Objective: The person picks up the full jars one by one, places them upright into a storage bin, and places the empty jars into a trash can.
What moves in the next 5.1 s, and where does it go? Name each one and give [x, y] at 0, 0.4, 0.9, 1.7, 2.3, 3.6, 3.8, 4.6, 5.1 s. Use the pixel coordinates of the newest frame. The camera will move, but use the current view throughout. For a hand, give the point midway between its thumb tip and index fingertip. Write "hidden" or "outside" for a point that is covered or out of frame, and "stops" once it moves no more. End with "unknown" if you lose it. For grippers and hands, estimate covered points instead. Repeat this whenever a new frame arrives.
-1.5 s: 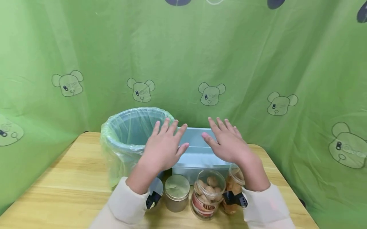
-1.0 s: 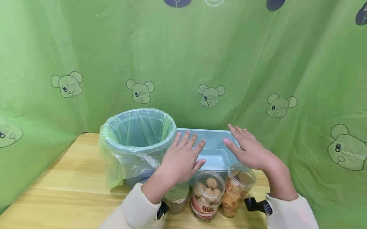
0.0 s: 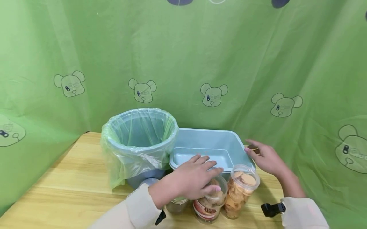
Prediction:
clear jar of walnuts with red label: [209, 198] [209, 198] [210, 198] [212, 201] [211, 201] [211, 202] [211, 200] [214, 184] [218, 162]
left hand: [231, 177] [230, 183] [230, 191] [233, 198] [232, 199] [231, 198] [231, 195] [236, 172] [240, 150]

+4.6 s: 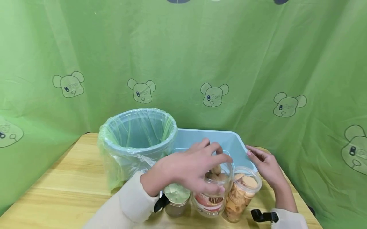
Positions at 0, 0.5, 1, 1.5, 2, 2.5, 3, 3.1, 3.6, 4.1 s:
clear jar of walnuts with red label: [213, 186] [216, 164] [212, 146] [211, 143] [207, 147] [204, 153] [201, 157] stops
left hand: [236, 174] [240, 151] [235, 135] [233, 132] [229, 138] [223, 144] [220, 151] [219, 152] stops

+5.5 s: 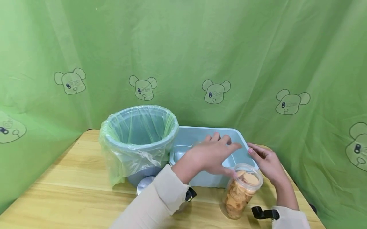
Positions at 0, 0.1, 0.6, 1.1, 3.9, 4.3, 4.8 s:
tall clear jar of orange crackers: [241, 191] [241, 191] [241, 191] [241, 191] [254, 163] [253, 150] [247, 141]
left hand: [249, 161] [251, 163] [262, 173] [268, 184] [284, 151] [285, 138] [278, 129]

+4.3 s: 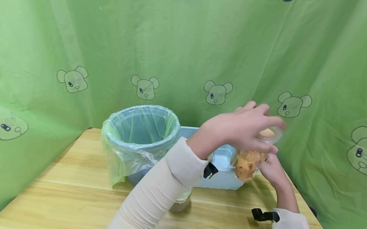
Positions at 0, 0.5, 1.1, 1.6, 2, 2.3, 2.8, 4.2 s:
tall clear jar of orange crackers: [255, 152] [249, 143] [240, 144] [233, 149] [230, 154] [228, 155] stops
left hand: [287, 141] [280, 131] [268, 134] [258, 144] [254, 152] [251, 155] [250, 152] [254, 132]

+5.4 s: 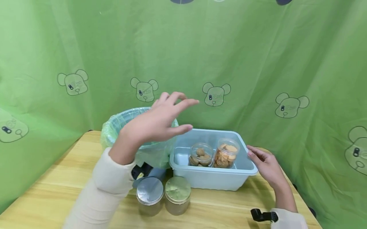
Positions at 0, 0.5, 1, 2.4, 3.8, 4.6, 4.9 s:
left hand: [205, 115] [164, 116] [136, 119] [120, 125] stops
right hand: [256, 148] [256, 148] [257, 148] [256, 148] [233, 141] [199, 168] [186, 182]

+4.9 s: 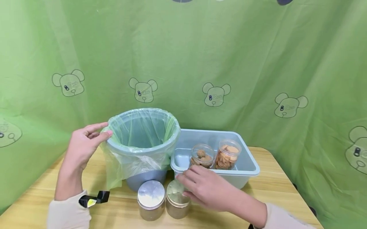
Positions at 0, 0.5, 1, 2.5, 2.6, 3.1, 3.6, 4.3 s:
empty jar with gold lid: [178, 198] [178, 198] [177, 199] [186, 211] [187, 211] [189, 204] [191, 188] [191, 156]
right hand: [189, 184] [178, 198] [179, 199] [186, 212] [187, 212] [188, 204] [192, 189] [189, 156]

